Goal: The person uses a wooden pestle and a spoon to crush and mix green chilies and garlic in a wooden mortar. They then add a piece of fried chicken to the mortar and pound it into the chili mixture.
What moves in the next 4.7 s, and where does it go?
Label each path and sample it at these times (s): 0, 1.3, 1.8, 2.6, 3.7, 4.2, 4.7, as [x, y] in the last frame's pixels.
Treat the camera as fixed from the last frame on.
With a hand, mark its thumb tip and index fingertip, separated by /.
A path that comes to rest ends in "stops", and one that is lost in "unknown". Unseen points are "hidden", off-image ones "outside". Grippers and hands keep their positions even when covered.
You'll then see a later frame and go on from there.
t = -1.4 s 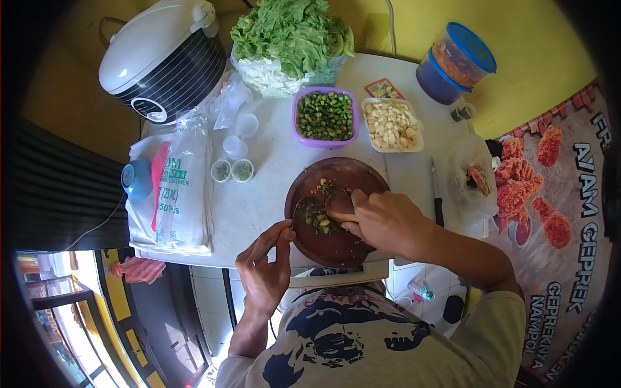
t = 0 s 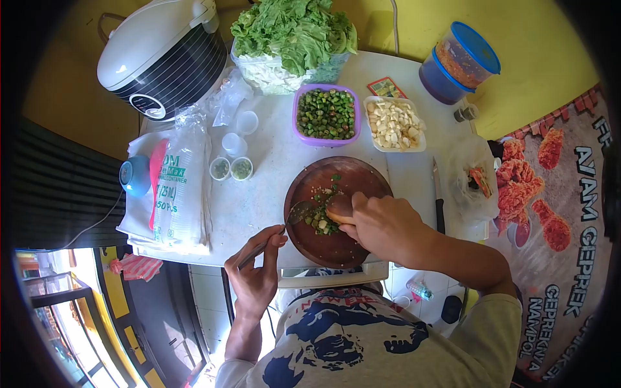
wooden pestle: [343, 211] [359, 245] [344, 247] [348, 200] [355, 220] [346, 213] [361, 196]
metal spoon: [282, 230] [295, 248] [286, 238] [296, 236] [300, 232] [296, 227] [285, 216]
left hand: [275, 235]/[276, 224] [292, 257]/[289, 247] [281, 246]/[279, 234] [290, 244]/[286, 234] [294, 245]/[292, 234] [290, 238]/[290, 227] [282, 226]/[281, 213]
right hand: [344, 228]/[365, 212] [371, 237]/[360, 261] [345, 269]/[365, 248] [348, 207]/[377, 196] [356, 239]/[378, 221] [348, 233]/[368, 210] [361, 200]/[383, 199]

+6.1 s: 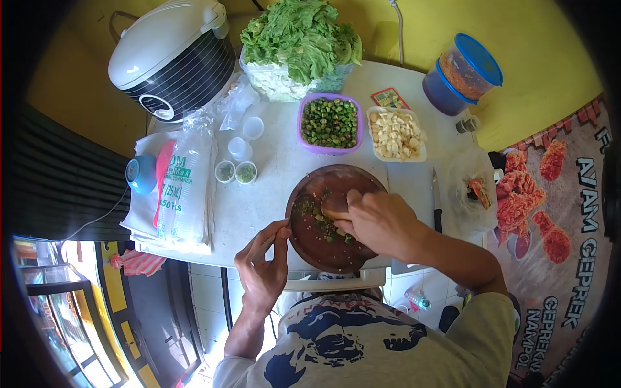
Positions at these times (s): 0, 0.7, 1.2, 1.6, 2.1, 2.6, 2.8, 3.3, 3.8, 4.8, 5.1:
wooden pestle: [339, 207] [343, 186] [344, 211] [342, 203] [340, 206] [375, 215] [376, 230] [344, 209] [340, 202] [367, 225] [345, 236]
metal spoon: [289, 223] [287, 227] [292, 221] [297, 214] [285, 224] [290, 231] [295, 235] [293, 225] [286, 222] [306, 236] [292, 224]
left hand: [284, 231]/[282, 220] [281, 236]/[280, 225] [290, 229]/[288, 217] [293, 218]/[295, 210] [281, 227]/[282, 219] [285, 235]/[286, 226] [289, 240]/[290, 231] [287, 233]/[287, 223] [279, 227]/[281, 219] [301, 244]/[302, 234] [285, 231]/[286, 222]
right hand: [338, 228]/[364, 212] [336, 195]/[367, 190] [342, 230]/[364, 213] [342, 214]/[368, 204] [336, 226]/[362, 214] [376, 223]/[397, 221] [376, 245]/[398, 235] [350, 227]/[370, 214] [340, 216]/[361, 200] [365, 235]/[379, 240] [346, 255]/[366, 238]

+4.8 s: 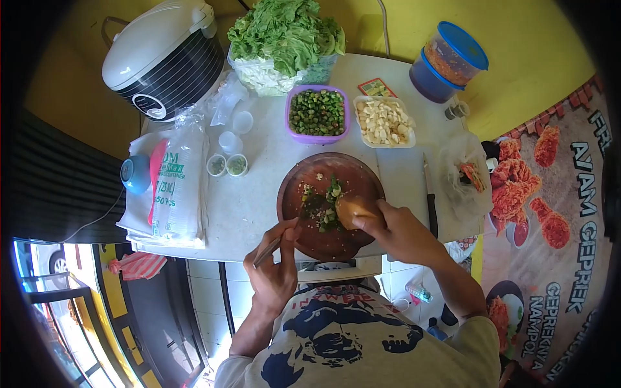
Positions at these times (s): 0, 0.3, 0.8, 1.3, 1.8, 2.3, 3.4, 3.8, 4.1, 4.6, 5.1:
wooden pestle: [358, 210] [337, 223] [335, 219] [330, 213] [343, 202] [335, 213] [319, 208] [315, 211] [339, 210] [360, 206] [345, 212]
metal spoon: [296, 223] [282, 211] [275, 215] [276, 210] [280, 213] [282, 217] [277, 217] [277, 217] [278, 217] [300, 219] [283, 207]
left hand: [291, 231]/[293, 221] [275, 219]/[276, 210] [268, 222]/[270, 213] [269, 218]/[270, 210] [275, 219]/[276, 211] [275, 224]/[277, 214] [276, 228]/[276, 218] [272, 226]/[273, 218] [272, 228]/[274, 218] [292, 227]/[295, 218] [280, 217]/[281, 207]
right hand: [356, 220]/[371, 226] [339, 242]/[358, 224] [334, 238]/[357, 225] [329, 229]/[349, 217] [344, 212]/[362, 209] [332, 224]/[358, 219] [321, 230]/[342, 208] [338, 226]/[336, 210] [345, 227]/[364, 206] [362, 209]/[377, 219] [342, 234]/[365, 216]

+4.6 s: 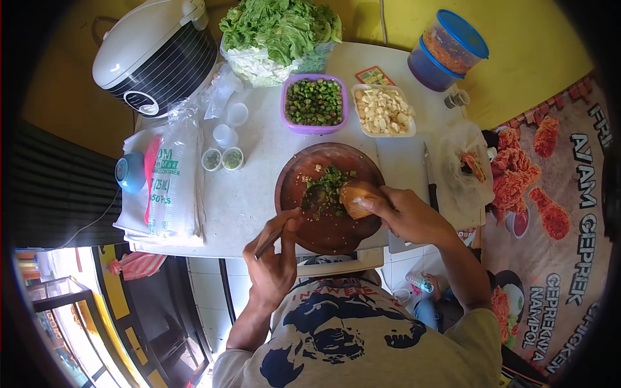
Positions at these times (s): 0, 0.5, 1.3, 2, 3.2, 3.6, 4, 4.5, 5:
wooden pestle: [361, 198] [345, 204] [353, 206] [356, 196] [324, 207] [339, 197] [347, 186] [355, 183] [344, 211]
metal spoon: [299, 212] [281, 201] [279, 209] [300, 219] [279, 209] [278, 213] [281, 193] [307, 201] [289, 220]
left hand: [291, 222]/[294, 212] [279, 211]/[279, 201] [276, 217]/[276, 205] [297, 230]/[297, 218] [272, 221]/[274, 211] [273, 222]/[275, 211] [273, 197]/[275, 189] [301, 206]/[303, 196] [282, 237]/[285, 226]
right hand: [363, 201]/[378, 210] [343, 227]/[366, 208] [353, 231]/[373, 207] [356, 203]/[380, 196] [326, 227]/[347, 207] [339, 216]/[361, 197] [348, 202]/[369, 189] [361, 175]/[372, 200] [344, 230]/[366, 215]

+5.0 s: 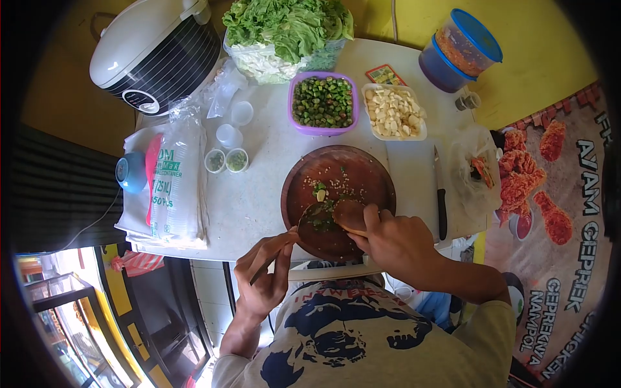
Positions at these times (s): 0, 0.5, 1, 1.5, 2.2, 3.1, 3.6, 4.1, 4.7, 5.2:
wooden pestle: [352, 217] [349, 201] [355, 183] [350, 199] [355, 173] [351, 185] [358, 201] [361, 174] [377, 200] [357, 219]
metal spoon: [296, 228] [283, 213] [301, 214] [293, 209] [312, 200] [293, 198] [313, 205] [294, 231] [316, 233] [296, 229]
left hand: [289, 244]/[292, 234] [280, 228]/[279, 216] [295, 228]/[294, 215] [283, 219]/[287, 208] [307, 212]/[306, 198] [287, 209]/[287, 198] [309, 213]/[309, 201] [282, 248]/[285, 236] [303, 249]/[309, 240] [288, 238]/[289, 227]
right hand: [352, 237]/[375, 221] [354, 215]/[376, 199] [358, 185]/[381, 190] [353, 221]/[374, 203] [356, 171]/[381, 192] [350, 195]/[376, 180] [355, 214]/[381, 203] [359, 173]/[385, 186] [385, 201]/[390, 222] [355, 238]/[380, 223]

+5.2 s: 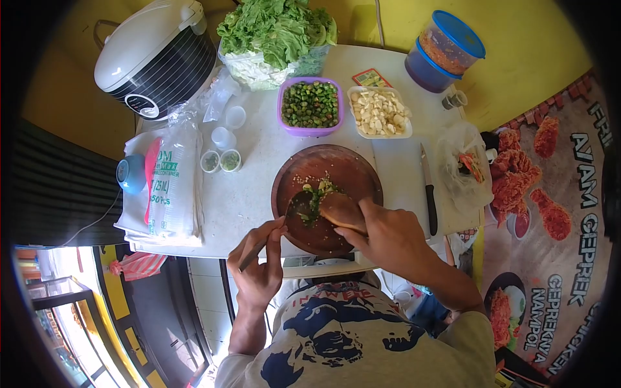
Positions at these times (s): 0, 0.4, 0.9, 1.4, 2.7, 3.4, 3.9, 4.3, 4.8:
wooden pestle: [343, 212] [334, 198] [351, 205] [335, 202] [328, 206] [341, 208] [324, 212] [324, 213] [359, 189]
metal spoon: [283, 221] [276, 218] [300, 216] [276, 220] [280, 235] [274, 223] [272, 229] [272, 228] [291, 225]
left hand: [276, 230]/[276, 219] [268, 225]/[270, 216] [291, 225]/[294, 214] [272, 227]/[272, 217] [277, 245]/[275, 235] [268, 231]/[269, 221] [265, 238]/[265, 230] [265, 237]/[265, 227] [285, 236]/[285, 226]
right hand: [341, 231]/[367, 217] [333, 219]/[356, 206] [351, 222]/[373, 208] [336, 222]/[357, 202] [344, 217]/[352, 206] [343, 211]/[364, 215] [326, 233]/[347, 211] [335, 231]/[344, 212] [361, 188]/[378, 209]

